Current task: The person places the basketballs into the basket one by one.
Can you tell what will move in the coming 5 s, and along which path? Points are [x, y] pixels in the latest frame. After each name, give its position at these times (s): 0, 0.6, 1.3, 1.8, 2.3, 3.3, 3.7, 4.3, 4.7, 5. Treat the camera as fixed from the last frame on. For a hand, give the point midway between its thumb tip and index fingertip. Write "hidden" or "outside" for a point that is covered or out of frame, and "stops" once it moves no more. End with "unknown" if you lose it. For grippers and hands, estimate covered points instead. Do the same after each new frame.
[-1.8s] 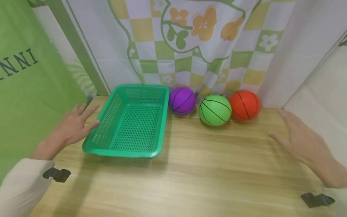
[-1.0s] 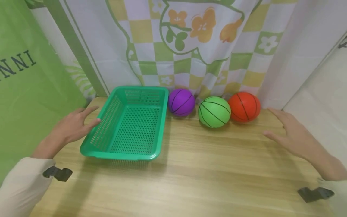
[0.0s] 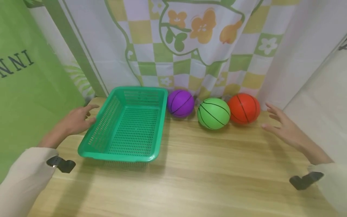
red basketball: [243, 109] [243, 109] [243, 109] [243, 109] [243, 109] [243, 108] [243, 108] [250, 112] [257, 118] [260, 124]
right hand: [266, 113] [265, 113] [267, 110] [265, 110] [262, 111] [252, 106] [250, 104] [258, 107] [265, 113] [266, 118]

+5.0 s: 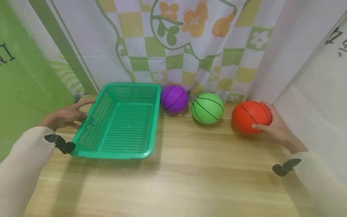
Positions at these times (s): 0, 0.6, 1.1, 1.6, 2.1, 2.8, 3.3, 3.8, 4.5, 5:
red basketball: [252, 118] [250, 126] [240, 129] [229, 131] [223, 130] [215, 129] [205, 127] [197, 127] [188, 126] [184, 126]
right hand: [258, 112] [256, 120] [246, 123] [235, 124] [230, 123] [222, 123] [212, 120] [203, 119] [194, 118] [190, 119]

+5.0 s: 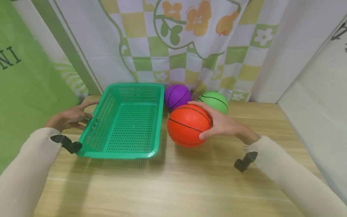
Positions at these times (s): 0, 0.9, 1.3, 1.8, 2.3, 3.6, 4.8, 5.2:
red basketball: [189, 126] [180, 121] [173, 122] [159, 119] [151, 118] [123, 122] [126, 129] [127, 129]
right hand: [195, 118] [185, 117] [178, 116] [168, 115] [160, 115] [136, 127] [134, 138] [134, 139]

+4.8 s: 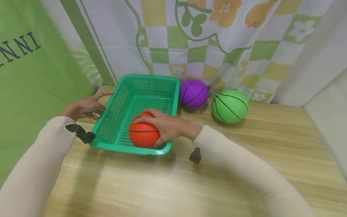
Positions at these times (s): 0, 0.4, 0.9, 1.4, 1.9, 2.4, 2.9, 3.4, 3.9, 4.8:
red basketball: [146, 131] [146, 131] [147, 132] [152, 124] stops
right hand: [147, 135] [147, 135] [147, 132] [151, 130] [156, 128] [172, 122] [188, 119] [205, 120] [218, 122] [239, 125]

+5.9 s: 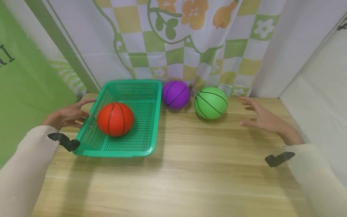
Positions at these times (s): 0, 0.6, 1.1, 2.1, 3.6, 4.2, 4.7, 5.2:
green basketball: [211, 103] [211, 103] [211, 103] [208, 102] [204, 109] [196, 107] [189, 101] [180, 97]
right hand: [241, 110] [236, 108] [229, 104] [214, 99] [209, 102] [200, 101] [196, 96] [186, 92]

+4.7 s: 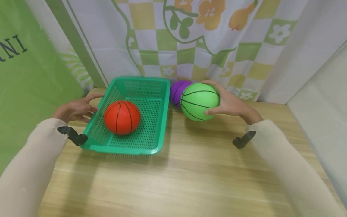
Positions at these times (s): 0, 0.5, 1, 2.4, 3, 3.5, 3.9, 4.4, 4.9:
green basketball: [200, 102] [191, 97] [177, 90] [150, 88] [144, 95] [146, 97] stops
right hand: [206, 97] [197, 92] [183, 86] [153, 86] [145, 95] [148, 95] [148, 95] [150, 93] [159, 89]

